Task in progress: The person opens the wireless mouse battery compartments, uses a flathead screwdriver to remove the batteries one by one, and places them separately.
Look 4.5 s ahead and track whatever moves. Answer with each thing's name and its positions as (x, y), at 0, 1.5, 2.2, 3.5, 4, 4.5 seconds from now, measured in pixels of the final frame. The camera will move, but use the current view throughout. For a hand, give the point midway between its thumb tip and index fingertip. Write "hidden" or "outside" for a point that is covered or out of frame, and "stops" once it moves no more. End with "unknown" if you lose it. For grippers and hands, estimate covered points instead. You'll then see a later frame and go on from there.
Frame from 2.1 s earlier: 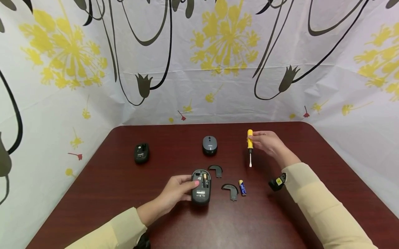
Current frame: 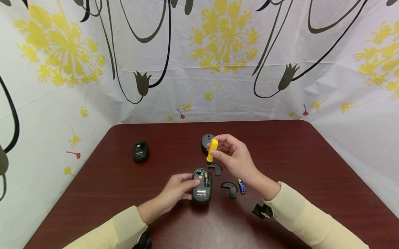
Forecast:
black and gold AA battery: (206, 179) (207, 183) (208, 185) stops
right hand: (215, 148) (208, 142) (209, 144) (210, 150) (210, 153) (210, 155)

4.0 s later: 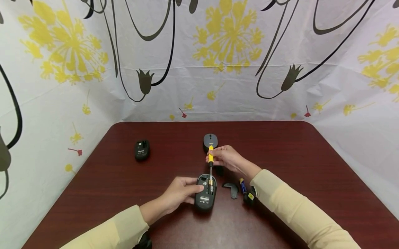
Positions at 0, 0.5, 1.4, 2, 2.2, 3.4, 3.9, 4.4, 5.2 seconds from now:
yellow-handled flathead screwdriver: (211, 162) (211, 163) (213, 155) (212, 156) (212, 158) (215, 144) (234, 137) (252, 136) (266, 146)
black and gold AA battery: (211, 187) (211, 186) (209, 184) (208, 185) (209, 185) (208, 183) (207, 182) stops
right hand: (212, 153) (212, 154) (216, 140) (214, 144) (215, 146) (221, 131) (238, 123) (256, 124) (268, 137)

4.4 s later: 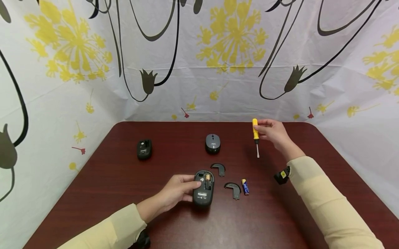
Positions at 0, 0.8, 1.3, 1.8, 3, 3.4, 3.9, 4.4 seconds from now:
yellow-handled flathead screwdriver: (256, 137) (270, 147) (270, 150) (270, 151) (272, 152) stops
right hand: (258, 124) (271, 138) (270, 141) (269, 143) (270, 144) (272, 142) (259, 138) (240, 145)

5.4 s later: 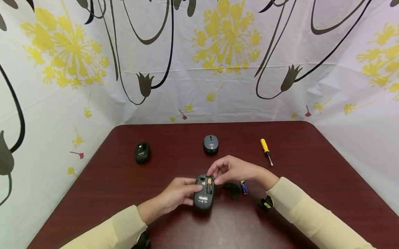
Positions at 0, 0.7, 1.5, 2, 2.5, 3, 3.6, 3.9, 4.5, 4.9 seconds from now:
black and gold AA battery: (209, 186) (210, 189) (209, 186) (212, 174) (222, 154) (227, 154) (230, 161) (229, 164) stops
right hand: (215, 180) (213, 185) (213, 180) (216, 169) (223, 148) (230, 149) (233, 157) (232, 160) stops

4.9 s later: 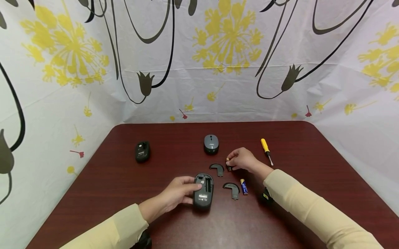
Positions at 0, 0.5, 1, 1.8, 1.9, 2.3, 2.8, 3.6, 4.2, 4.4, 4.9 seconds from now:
left hand: (205, 185) (206, 184) (206, 185) (208, 186) (208, 187) (206, 187) (205, 186) (202, 184) (199, 158) (201, 152) (205, 148)
right hand: (231, 162) (231, 163) (232, 162) (233, 163) (233, 163) (232, 163) (232, 162) (233, 161) (230, 147) (228, 144) (223, 144)

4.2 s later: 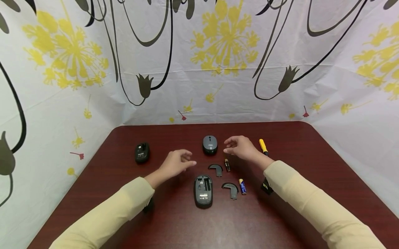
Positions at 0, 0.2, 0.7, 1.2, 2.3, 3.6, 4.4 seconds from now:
left hand: (198, 159) (199, 153) (204, 148) (207, 149) (209, 147) (208, 144) (207, 140)
right hand: (228, 147) (226, 144) (222, 144) (219, 146) (217, 148) (218, 145) (217, 141)

